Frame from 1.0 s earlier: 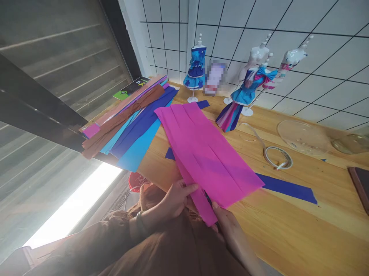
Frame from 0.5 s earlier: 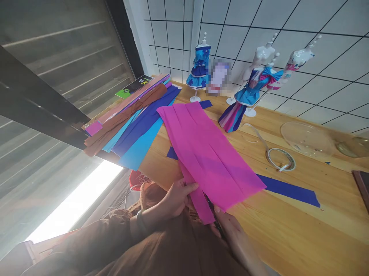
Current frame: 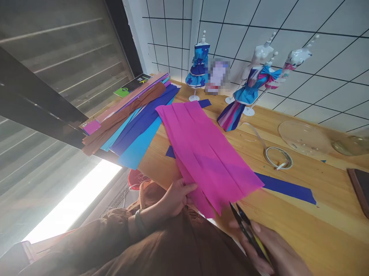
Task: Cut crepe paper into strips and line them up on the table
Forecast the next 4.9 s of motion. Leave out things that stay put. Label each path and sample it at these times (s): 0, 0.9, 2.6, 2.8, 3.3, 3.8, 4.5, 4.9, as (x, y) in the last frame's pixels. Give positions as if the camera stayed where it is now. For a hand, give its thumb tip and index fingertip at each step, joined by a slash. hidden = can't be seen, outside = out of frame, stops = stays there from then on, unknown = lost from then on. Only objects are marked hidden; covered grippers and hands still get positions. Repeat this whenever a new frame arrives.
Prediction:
black and yellow scissors: (248, 230) (217, 218) (204, 200) (203, 200) (202, 194) (201, 194) (202, 192) (200, 190)
left hand: (200, 185)/(203, 184) (201, 189)/(202, 189) (199, 189)/(198, 192) (199, 189)/(198, 194) (196, 188)/(195, 194) (197, 188)/(195, 196) (194, 179)/(195, 185) (193, 178)/(194, 186)
right hand: (249, 222)/(233, 229) (213, 201)/(207, 216) (203, 193)/(205, 215) (202, 193)/(204, 215) (201, 188)/(202, 213) (199, 187)/(201, 209) (201, 185)/(202, 207) (198, 182)/(201, 206)

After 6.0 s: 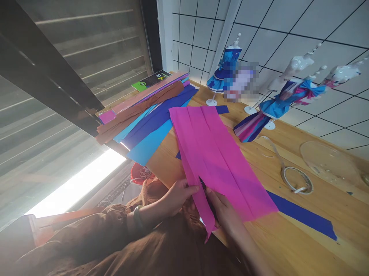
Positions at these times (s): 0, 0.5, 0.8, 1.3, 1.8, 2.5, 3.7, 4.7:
black and yellow scissors: (208, 195) (208, 196) (208, 192) (206, 189) (204, 188) (202, 184) (201, 180) (196, 172)
left hand: (204, 187)/(202, 195) (199, 174)/(198, 179) (199, 176)/(200, 180) (198, 177)/(200, 181) (199, 176)/(198, 183) (197, 175)/(198, 181) (194, 167)/(194, 172) (194, 166)/(194, 170)
right hand: (206, 187)/(196, 202) (206, 187)/(199, 198) (207, 182)/(195, 194) (206, 180)/(194, 183) (204, 178)/(192, 190) (200, 176)/(193, 187) (199, 171)/(189, 180) (196, 166)/(188, 176)

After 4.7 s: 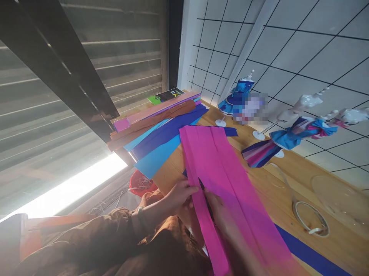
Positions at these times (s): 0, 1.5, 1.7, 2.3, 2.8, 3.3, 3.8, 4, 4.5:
black and yellow scissors: (205, 194) (202, 185) (202, 185) (201, 182) (200, 180) (199, 179) (197, 176) stops
left hand: (203, 187)/(202, 191) (200, 178)/(201, 182) (201, 178)/(201, 182) (198, 173)/(199, 178) (198, 173)/(198, 178) (195, 167)/(195, 174) (194, 167)/(194, 174) (194, 167)/(194, 174) (192, 163)/(193, 168)
right hand: (206, 188)/(196, 197) (203, 184)/(193, 191) (203, 185)/(194, 194) (202, 180)/(192, 188) (200, 179)/(192, 186) (202, 178)/(191, 187) (199, 173)/(188, 181) (198, 173)/(188, 180) (197, 173)/(188, 177)

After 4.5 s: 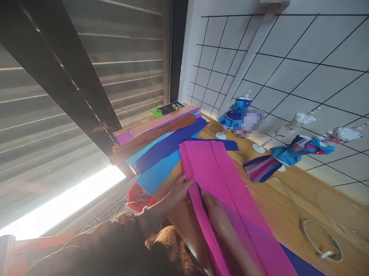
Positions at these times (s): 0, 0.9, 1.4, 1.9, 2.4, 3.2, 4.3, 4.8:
pink crepe paper sheet: (227, 205) (224, 203) (223, 202) (222, 200) (221, 198) (221, 198) (220, 197) (219, 195)
black and yellow scissors: (201, 194) (198, 187) (196, 186) (195, 182) (194, 180) (194, 180) (194, 178) (192, 176)
left hand: (196, 179)/(197, 184) (195, 181)/(195, 184) (194, 177)/(195, 182) (194, 174)/(194, 179) (192, 174)/(193, 178) (191, 175)/(192, 179) (191, 170)/(192, 171) (189, 170)/(190, 173)
right hand: (202, 190)/(192, 194) (198, 184)/(188, 192) (197, 181)/(187, 194) (196, 178)/(185, 189) (194, 176)/(183, 188) (194, 176)/(185, 187) (195, 175)/(185, 183) (193, 174)/(183, 184)

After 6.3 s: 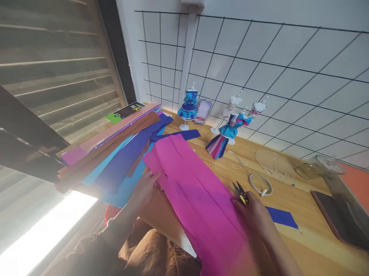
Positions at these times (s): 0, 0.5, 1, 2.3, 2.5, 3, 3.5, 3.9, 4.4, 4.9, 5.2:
pink crepe paper sheet: (199, 199) (211, 207) (245, 226) (232, 207) (231, 206) (230, 206) (230, 206) (229, 207) (228, 207) (227, 206) (221, 201)
black and yellow scissors: (242, 195) (264, 204) (319, 232) (197, 202) (195, 200) (194, 198) (193, 198) (192, 198) (192, 199) (190, 198) (185, 193)
left hand: (163, 173)/(164, 172) (177, 178)/(174, 179) (203, 199)/(198, 197) (187, 191)/(185, 194) (186, 191)/(185, 194) (186, 192)/(185, 193) (186, 192)/(185, 195) (186, 193)/(184, 195) (185, 190)/(184, 192) (181, 186)/(180, 191) (180, 188)/(181, 192)
right hand: (232, 199)/(238, 202) (258, 206)/(259, 208) (305, 231)/(314, 238) (195, 191)/(194, 206) (193, 190)/(192, 205) (193, 190)/(193, 205) (192, 191)/(193, 205) (191, 191)/(192, 205) (191, 191)/(192, 205) (189, 190)/(188, 204) (184, 186)/(184, 199)

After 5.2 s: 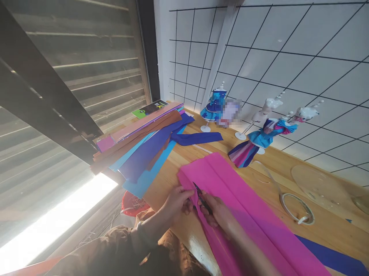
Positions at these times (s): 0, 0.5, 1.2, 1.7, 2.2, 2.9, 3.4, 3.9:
pink crepe paper sheet: (244, 217) (238, 213) (240, 216) (238, 215) (233, 213) (230, 212) stops
black and yellow scissors: (202, 197) (199, 196) (199, 198) (198, 197) (192, 189) (191, 187) stops
left hand: (197, 191)/(197, 195) (197, 192)/(197, 195) (192, 183)/(195, 188) (187, 181)/(187, 184) stops
right hand: (201, 190)/(200, 204) (199, 190)/(200, 205) (199, 191)/(201, 205) (198, 191)/(198, 205) (192, 184)/(192, 196) (190, 184)/(191, 197) stops

